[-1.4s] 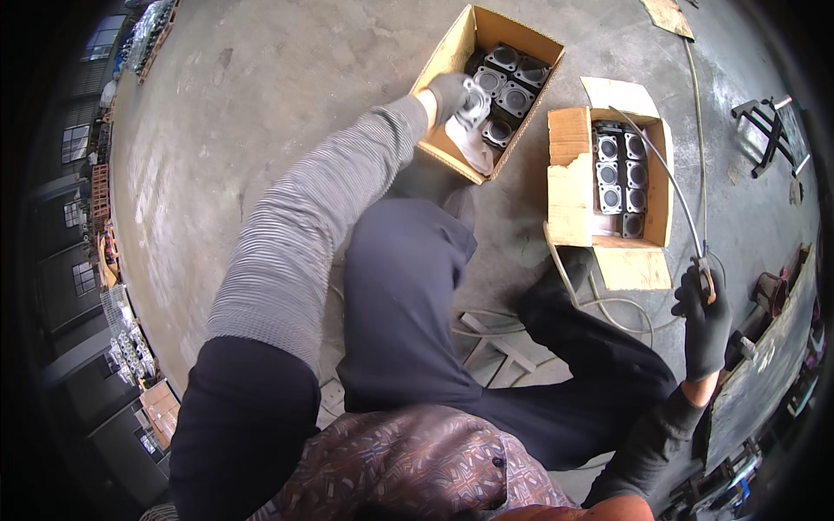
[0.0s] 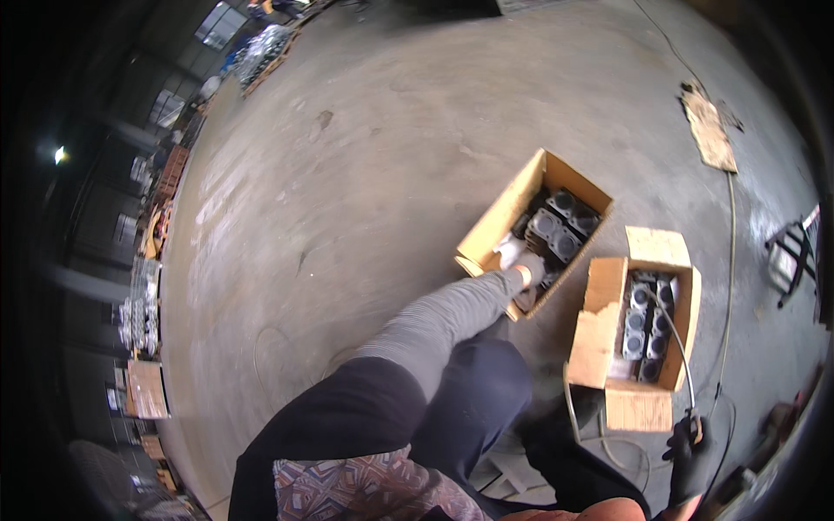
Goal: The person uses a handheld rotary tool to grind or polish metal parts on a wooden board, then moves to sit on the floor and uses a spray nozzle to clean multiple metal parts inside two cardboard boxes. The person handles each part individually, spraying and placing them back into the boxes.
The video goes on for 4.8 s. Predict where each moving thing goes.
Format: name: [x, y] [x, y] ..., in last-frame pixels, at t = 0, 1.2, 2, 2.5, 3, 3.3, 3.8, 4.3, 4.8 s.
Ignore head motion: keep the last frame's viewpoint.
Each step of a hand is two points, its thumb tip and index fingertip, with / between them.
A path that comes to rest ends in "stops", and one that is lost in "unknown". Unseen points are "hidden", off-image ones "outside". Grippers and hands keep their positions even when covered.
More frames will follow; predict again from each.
air spray gun with long curved nozzle: [693, 419] [692, 455] [696, 477] outside outside outside outside outside outside
square metal flange part: [633, 345] [623, 347] [623, 368] [565, 391] [553, 382] [554, 382] [564, 394] [559, 385] [555, 374]
left hand: [547, 274]/[546, 272] [626, 353]/[625, 324] [624, 364]/[636, 358] [568, 392]/[573, 381] [554, 383]/[558, 371] [556, 384]/[559, 370] [565, 396]/[571, 377] [565, 359]/[582, 362] [564, 362]/[578, 349]
right hand: [679, 428]/[679, 422] [680, 464]/[682, 462] [678, 485]/[683, 474] outside outside outside outside/[664, 520] outside outside

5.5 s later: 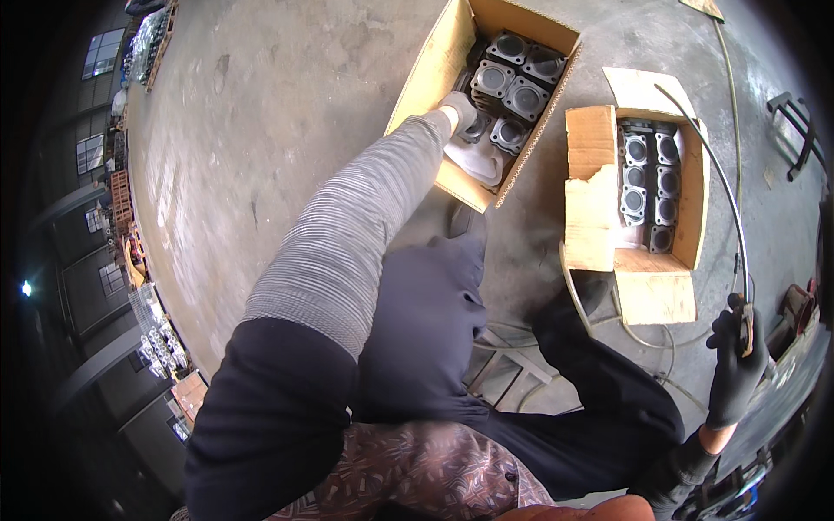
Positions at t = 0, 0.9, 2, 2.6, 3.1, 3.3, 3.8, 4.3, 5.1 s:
air spray gun with long curved nozzle: [747, 315] [738, 313] [738, 321] [733, 320] [734, 330] stops
square metal flange part: [633, 201] [633, 201] [633, 201] [633, 201] [633, 201] [633, 201] [624, 210] [620, 211] [617, 222]
left hand: [460, 131]/[463, 123] [496, 155]/[464, 113] [483, 138]/[468, 112] [473, 125]/[471, 118] [615, 126]/[608, 115] [639, 197]/[639, 179] [619, 208]/[632, 191] [613, 206]/[631, 196] [613, 216]/[627, 210]
right hand: [729, 316]/[733, 297] [720, 315]/[724, 298] [720, 323]/[724, 306] [712, 325]/[721, 307] [722, 341]/[725, 340] [721, 344]/[725, 340] stops

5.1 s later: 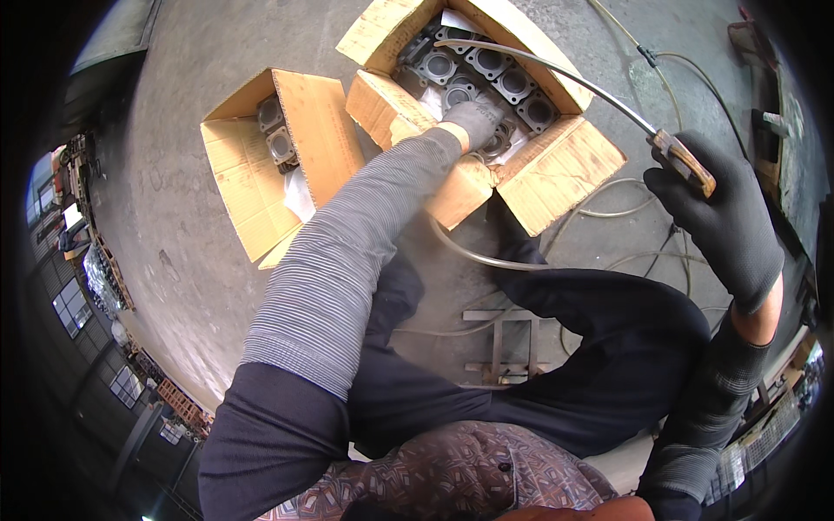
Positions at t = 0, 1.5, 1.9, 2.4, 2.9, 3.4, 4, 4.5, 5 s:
air spray gun with long curved nozzle: [667, 146] [695, 419] [703, 435] [683, 464] [768, 395] [619, 125] [617, 137] [622, 131] [633, 131]
square metal flange part: [493, 135] [424, 295] [406, 310] [393, 326] [254, 352] [313, 178] [331, 164] [327, 166] [323, 165]
left hand: [486, 133]/[495, 116] [393, 272]/[402, 254] [382, 282]/[406, 282] [361, 301]/[384, 298] [225, 354]/[241, 329] [306, 176]/[310, 164] [328, 159]/[321, 158] [327, 172]/[322, 175] [317, 162]/[316, 159]
right hand: [654, 180]/[660, 159] [686, 434]/[696, 413] [674, 448]/[685, 427] [672, 472]/[674, 454] [730, 399]/[741, 359] [592, 166]/[578, 122] [592, 169]/[579, 136] [595, 162]/[582, 131] [613, 171]/[602, 133]

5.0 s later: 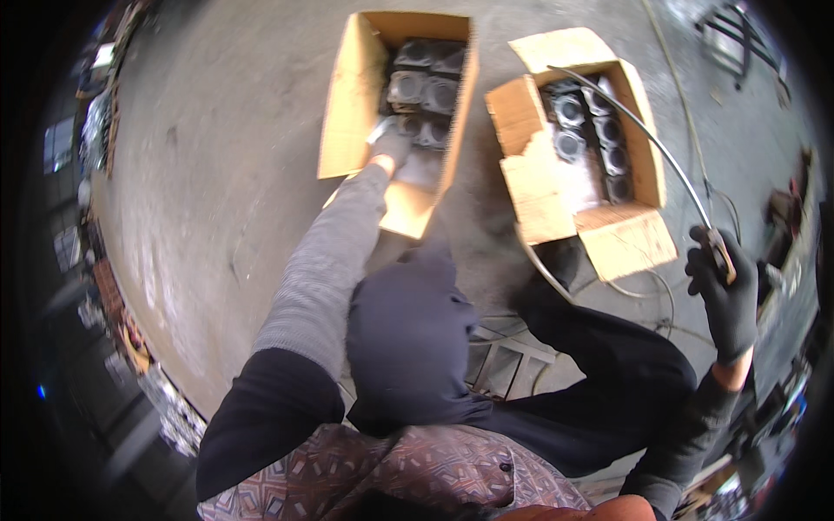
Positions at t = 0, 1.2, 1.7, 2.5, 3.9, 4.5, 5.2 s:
air spray gun with long curved nozzle: [715, 242] [724, 271] [722, 271] [718, 272] [712, 450] [707, 481] [680, 490]
square metal flange part: [568, 145] [568, 137] [563, 135] [567, 138] [547, 265] [520, 293] [508, 320]
left hand: [406, 122]/[403, 118] [569, 148]/[572, 134] [562, 147]/[554, 130] [571, 147]/[555, 123] [535, 234]/[542, 224] [504, 252]/[527, 262] [502, 280]/[533, 290]
right hand: [695, 259]/[697, 234] [709, 286]/[713, 276] [709, 288]/[712, 282] [706, 291]/[709, 278] [693, 452]/[703, 447] [685, 479]/[692, 469] [657, 495]/[666, 481]

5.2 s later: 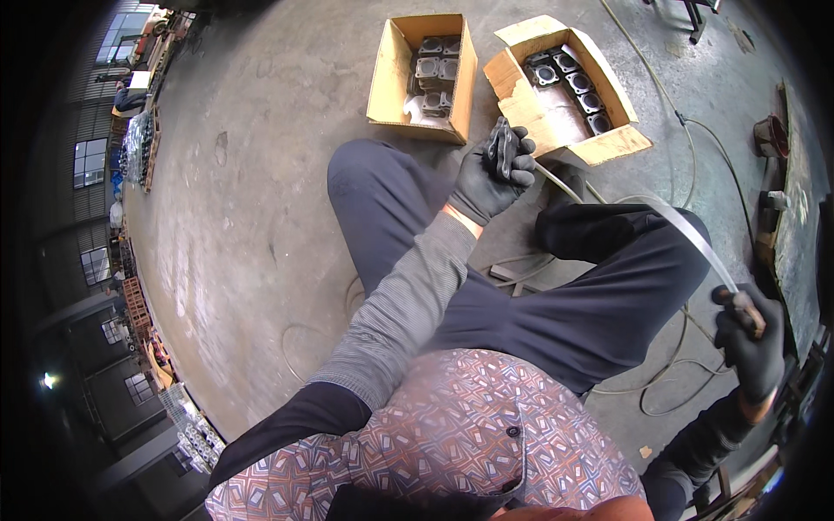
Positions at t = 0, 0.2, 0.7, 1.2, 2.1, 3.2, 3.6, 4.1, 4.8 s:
air spray gun with long curved nozzle: [743, 303] [745, 302] [672, 94] [635, 103] [669, 99] [684, 134] [682, 129] [732, 207] [712, 294]
square metal flange part: [503, 150] [512, 149] [385, 66] [433, 118] [426, 113] hidden hidden [432, 100] [432, 100]
square metal flange part: [579, 82] [579, 82] [579, 82] [579, 82] [579, 82] [576, 89] [577, 83] [540, 104] [525, 157]
left hand: [495, 131]/[517, 131] [497, 131]/[512, 124] [381, 58]/[379, 41] [434, 113]/[431, 111] [419, 117]/[421, 120] [578, 87]/[564, 88] [574, 87]/[576, 84] [526, 95]/[539, 93] [502, 139]/[521, 136]
right hand: [721, 322]/[721, 301] [715, 323]/[718, 299] [659, 111]/[657, 93] [625, 118]/[626, 106] [653, 112]/[655, 103] [673, 144]/[678, 144] [674, 138]/[678, 140] [710, 224]/[711, 217] [713, 311]/[719, 294]

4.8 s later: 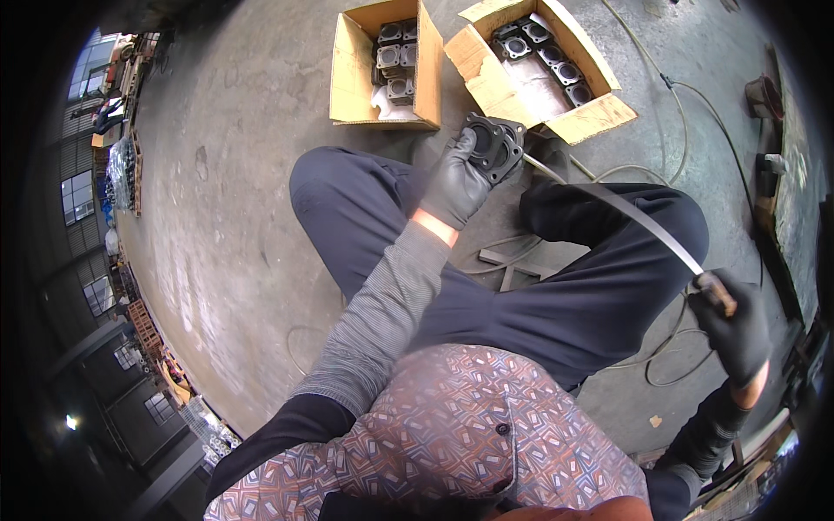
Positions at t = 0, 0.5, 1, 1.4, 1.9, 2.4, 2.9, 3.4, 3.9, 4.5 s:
air spray gun with long curved nozzle: [709, 284] [709, 278] [699, 277] [724, 311] [734, 263] [692, 230] [632, 158] [448, 110] [470, 107] [464, 117]
square metal flange part: [493, 148] [472, 161] [466, 170] [440, 169] [432, 156] [381, 139] [403, 138] [462, 143] [475, 148] [473, 156]
left hand: [468, 128]/[489, 122] [459, 145]/[462, 132] [445, 154]/[454, 140] [418, 146]/[452, 139] [412, 142]/[432, 133] [383, 142]/[396, 121] [397, 128]/[432, 112] [469, 144]/[480, 144] [481, 160]/[500, 164] [490, 166]/[500, 174]
right hand: [709, 303]/[716, 283] [684, 300]/[686, 282] [685, 301]/[685, 283] [685, 331]/[692, 308] [700, 292]/[705, 255] [679, 273]/[677, 222] [621, 185]/[611, 128] [461, 143]/[456, 108] [468, 131]/[474, 116] [464, 138]/[476, 125]

